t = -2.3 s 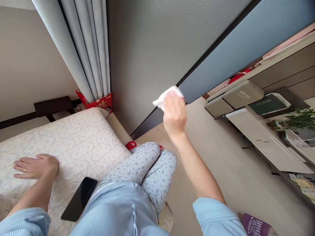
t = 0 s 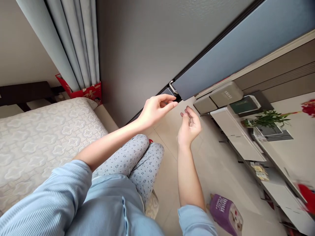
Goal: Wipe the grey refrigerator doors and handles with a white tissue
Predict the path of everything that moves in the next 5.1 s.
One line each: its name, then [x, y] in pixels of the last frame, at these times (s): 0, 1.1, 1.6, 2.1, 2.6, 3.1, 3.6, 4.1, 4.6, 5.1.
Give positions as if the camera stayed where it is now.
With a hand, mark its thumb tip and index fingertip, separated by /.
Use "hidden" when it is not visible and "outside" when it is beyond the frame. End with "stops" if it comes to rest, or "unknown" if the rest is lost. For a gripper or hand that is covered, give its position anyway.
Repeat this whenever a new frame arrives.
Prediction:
white tissue: hidden [143, 134] [139, 134] [164, 133] [166, 143] [164, 103] [134, 115] [149, 90] [185, 57] [172, 98]
left hand: [177, 103]/[176, 101] [145, 134]/[143, 134] [142, 135]/[140, 135] [165, 133]/[159, 132] [163, 142]/[167, 138] [52, 120]/[43, 115] [49, 121]/[47, 115] stops
right hand: [186, 113]/[187, 108] [173, 159]/[175, 154] [177, 165]/[179, 157] [176, 158]/[176, 154] [166, 141]/[160, 137] [161, 110]/[162, 106] [135, 122]/[131, 116] [146, 104]/[146, 89] [173, 84]/[176, 59] [169, 108]/[164, 98]

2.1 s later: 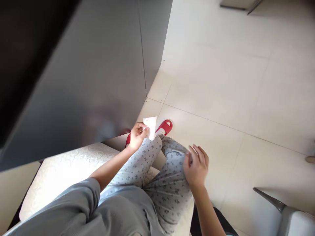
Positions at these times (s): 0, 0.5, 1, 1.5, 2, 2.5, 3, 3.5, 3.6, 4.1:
white tissue: [150, 127] [107, 192] outside [93, 135] [4, 138] hidden outside outside outside hidden
left hand: [149, 128]/[145, 128] [94, 198]/[102, 183] [44, 179]/[40, 176] [46, 178]/[46, 172] [46, 179]/[45, 173] [44, 179]/[46, 173] [46, 178]/[47, 172] [46, 172]/[49, 165] [38, 169]/[47, 160] unknown
right hand: [186, 154]/[185, 147] [96, 196]/[106, 173] outside [97, 143]/[93, 136] [37, 152]/outside unknown

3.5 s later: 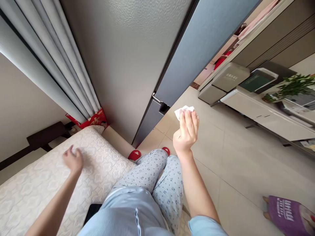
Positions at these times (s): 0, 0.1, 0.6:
white tissue: [184, 111] [182, 110] [192, 120]
left hand: [80, 147]/[79, 144] [106, 135]/[106, 133] [176, 103]/[169, 109]
right hand: [184, 126]/[177, 112] [185, 126]/[177, 112] [195, 134]/[191, 120]

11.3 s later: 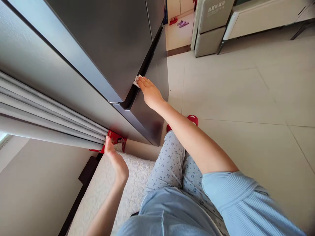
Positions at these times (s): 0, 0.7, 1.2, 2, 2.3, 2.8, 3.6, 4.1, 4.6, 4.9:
white tissue: [137, 81] [142, 77] [148, 64] [143, 75] [147, 64] [152, 54] [139, 87] [134, 97] [146, 69] [151, 61]
left hand: [113, 153]/[110, 148] [121, 163]/[116, 165] stops
right hand: [146, 90]/[135, 81] [150, 85]/[139, 77] [155, 73]/[145, 66] [151, 84]/[140, 76] [154, 73]/[145, 66] [156, 64]/[150, 60] [150, 98]/[134, 89] [142, 104]/[129, 97] [153, 78]/[143, 71] [154, 71]/[146, 63]

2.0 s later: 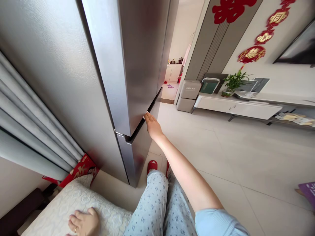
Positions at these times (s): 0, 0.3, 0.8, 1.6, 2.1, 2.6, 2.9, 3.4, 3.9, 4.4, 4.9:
white tissue: [146, 115] [150, 108] [154, 102] [141, 123] [136, 131] [149, 111] [152, 106] [152, 106] [152, 106] [143, 119] [129, 138]
right hand: [151, 124]/[143, 114] [154, 116]/[147, 108] [156, 109]/[151, 104] [148, 135]/[136, 124] [141, 140]/[131, 130] [152, 120]/[145, 111] [153, 114]/[148, 106] [156, 109]/[151, 105] [155, 114]/[149, 107] [147, 128]/[139, 119] [134, 145]/[126, 137]

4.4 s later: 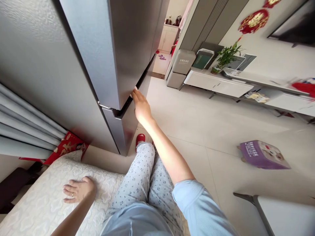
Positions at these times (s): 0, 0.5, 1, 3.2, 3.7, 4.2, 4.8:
white tissue: [134, 91] [118, 113] [130, 94] [138, 82] [124, 106] [138, 84] [146, 72]
right hand: [138, 102]/[129, 92] [124, 121]/[114, 112] [133, 103]/[127, 93] [141, 91]/[134, 83] [129, 115]/[119, 107] [143, 92]/[135, 84] [143, 76]/[141, 73]

